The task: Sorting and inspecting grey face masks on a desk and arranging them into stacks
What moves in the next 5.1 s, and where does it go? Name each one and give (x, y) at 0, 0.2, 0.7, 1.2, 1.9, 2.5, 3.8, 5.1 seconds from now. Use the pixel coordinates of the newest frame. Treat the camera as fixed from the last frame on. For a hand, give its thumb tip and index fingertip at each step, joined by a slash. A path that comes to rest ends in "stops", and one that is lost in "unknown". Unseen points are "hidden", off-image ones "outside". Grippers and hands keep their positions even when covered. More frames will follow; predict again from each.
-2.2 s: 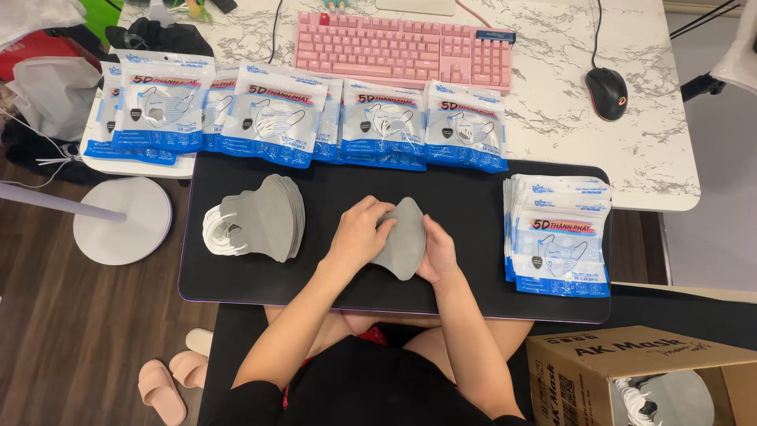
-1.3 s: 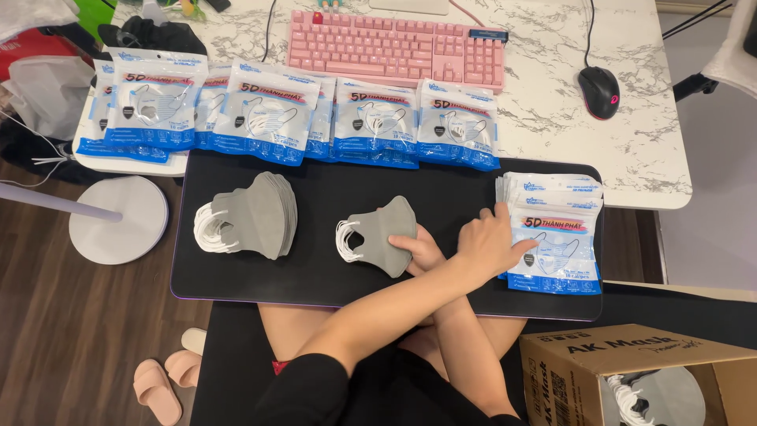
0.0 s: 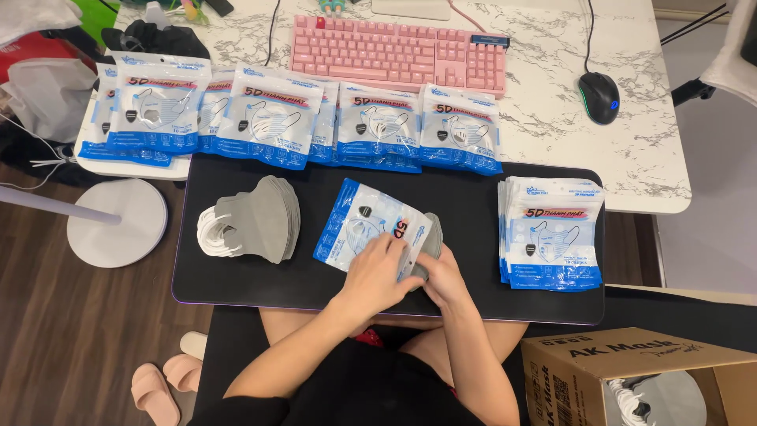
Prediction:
bunch of grey face masks: (431, 240) (420, 246) (415, 250) (416, 255) (412, 269) (428, 254) (425, 264) hidden
blue and white mask pouch: (373, 231) (364, 229) (360, 230) (364, 232) (364, 231) (378, 222) (378, 242) (398, 255)
left hand: (417, 284)/(404, 249) (387, 257)/(395, 227) (393, 252)/(397, 241) (394, 255)/(399, 253) (384, 248)/(382, 252) (395, 264)/(411, 232) (410, 267)/(427, 256) (418, 342)/(429, 268)
right hand: (403, 248)/(405, 231) (411, 251)/(409, 240) (408, 255)/(406, 247) (408, 259)/(405, 252) (404, 275)/(406, 261) (401, 251)/(421, 236) (401, 262)/(409, 260) (419, 264)/(412, 268)

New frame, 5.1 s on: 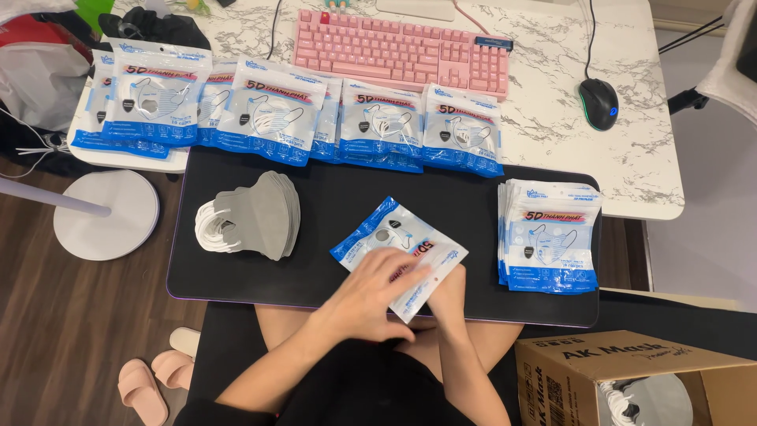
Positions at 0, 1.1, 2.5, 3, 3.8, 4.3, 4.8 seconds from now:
blue and white mask pouch: (399, 256) (400, 262) (391, 270) (391, 276) (293, 184) (146, 73) (150, 73)
left hand: (418, 343)/(431, 270) (360, 251)/(365, 248) (379, 265)/(382, 269) (389, 272)/(390, 280) (272, 202)/(258, 190) (160, 145)/(173, 122) (271, 219)/(250, 180)
right hand: (419, 265)/(412, 269) (435, 265)/(449, 248) (397, 274)/(407, 262) (396, 271)/(397, 277) (458, 248)/(472, 227) (444, 246)/(445, 235) (411, 233)/(386, 221)

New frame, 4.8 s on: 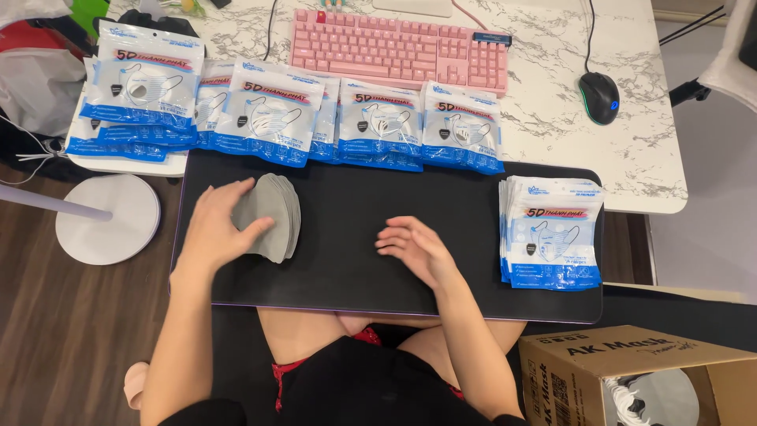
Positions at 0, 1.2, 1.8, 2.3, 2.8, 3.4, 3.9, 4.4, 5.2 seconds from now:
grey face mask: (260, 218) (402, 249) (395, 248) (398, 248) (395, 245) (397, 242) (395, 242) (404, 244) (398, 243)
grey face mask: hidden (267, 220) (267, 220) (272, 222) (271, 219) (267, 220) (277, 225) (403, 244) hidden
left hand: (274, 221)/(252, 182) (399, 232)/(394, 217) (265, 199)/(261, 190) (256, 205)/(263, 192) (260, 203)/(253, 183) (262, 202)/(250, 198) (258, 214)/(262, 208) (399, 217)/(394, 212) (386, 221)/(379, 212)
right hand: (415, 233)/(390, 221) (405, 240)/(392, 226) (418, 223)/(378, 212) (422, 218)/(384, 212) (418, 226)/(386, 214) (426, 212)/(383, 212) (429, 211)/(382, 212) (426, 215)/(394, 213) (398, 240)/(388, 219)

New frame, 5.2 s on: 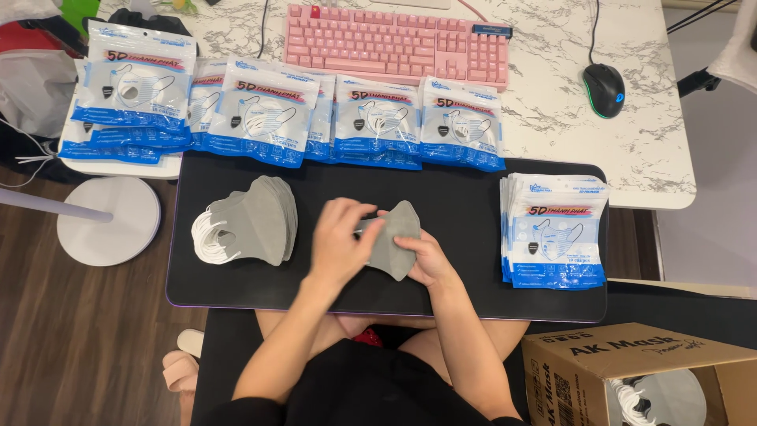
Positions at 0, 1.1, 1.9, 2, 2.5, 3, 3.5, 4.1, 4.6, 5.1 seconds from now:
grey face mask: (396, 240) (388, 239) (390, 239) (391, 239) (411, 222) (402, 240) (402, 239) (389, 241) stops
grey face mask: (252, 222) (264, 221) (263, 224) (262, 225) (382, 248) (400, 241) hidden hidden hidden hidden
left hand: (381, 219)/(374, 211) (255, 194)/(249, 185) (247, 202)/(238, 209) (243, 207)/(231, 217) (376, 229)/(372, 205) (392, 223)/(391, 211) (392, 226)/(389, 211) (257, 197)/(255, 182) (252, 204)/(265, 187) (252, 202)/(266, 187)
right hand: (394, 238)/(385, 216) (394, 237)/(379, 211) (394, 239)/(381, 212) (395, 239)/(381, 214) (405, 237)/(394, 225) (407, 227)/(391, 219) (401, 239)/(393, 221) (393, 240)/(381, 213) stops

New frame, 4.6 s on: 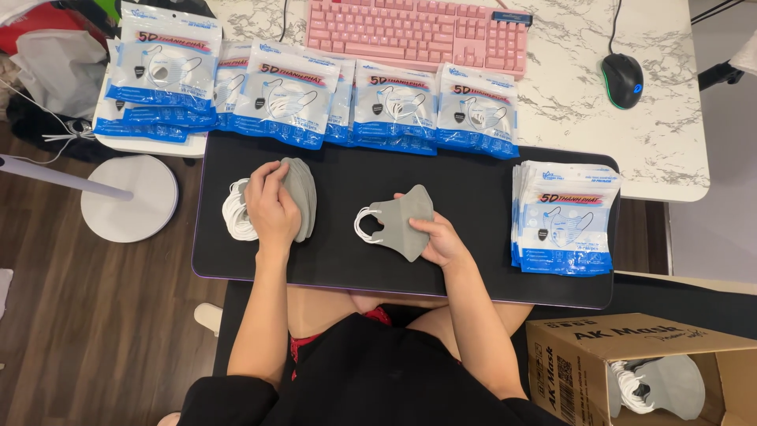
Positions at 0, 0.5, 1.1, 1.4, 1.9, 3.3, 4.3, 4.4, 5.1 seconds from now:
grey face mask: (292, 200) (289, 201) (286, 201) (281, 201) (283, 198) (275, 205) (415, 222) hidden hidden
left hand: (275, 182)/(287, 167) (275, 181)/(288, 167) (275, 181)/(285, 167) (275, 182)/(264, 162) (287, 190)/(268, 169) (250, 194)/(249, 194) (406, 201)/(404, 196) (406, 201)/(405, 196) (266, 177)/(262, 162)

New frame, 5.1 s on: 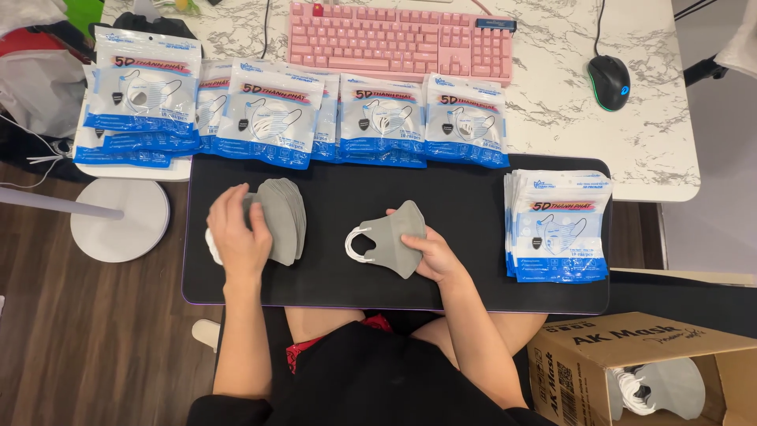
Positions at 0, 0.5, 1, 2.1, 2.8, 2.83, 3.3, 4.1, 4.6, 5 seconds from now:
grey face mask: (273, 222) (274, 224) (274, 224) (302, 246) (404, 241) (404, 241) hidden hidden hidden hidden
left hand: (253, 202)/(247, 188) (263, 200)/(257, 191) (264, 200)/(256, 194) (280, 240)/(270, 226) (395, 222)/(395, 212) (395, 222)/(395, 212) (396, 222)/(392, 213) (257, 198)/(257, 191) stops
right hand: (400, 240)/(389, 214) (399, 241)/(387, 216) (400, 241)/(388, 216) (401, 240)/(389, 215) (416, 225)/(397, 218) (414, 229)/(396, 219) (403, 239)/(394, 221) stops

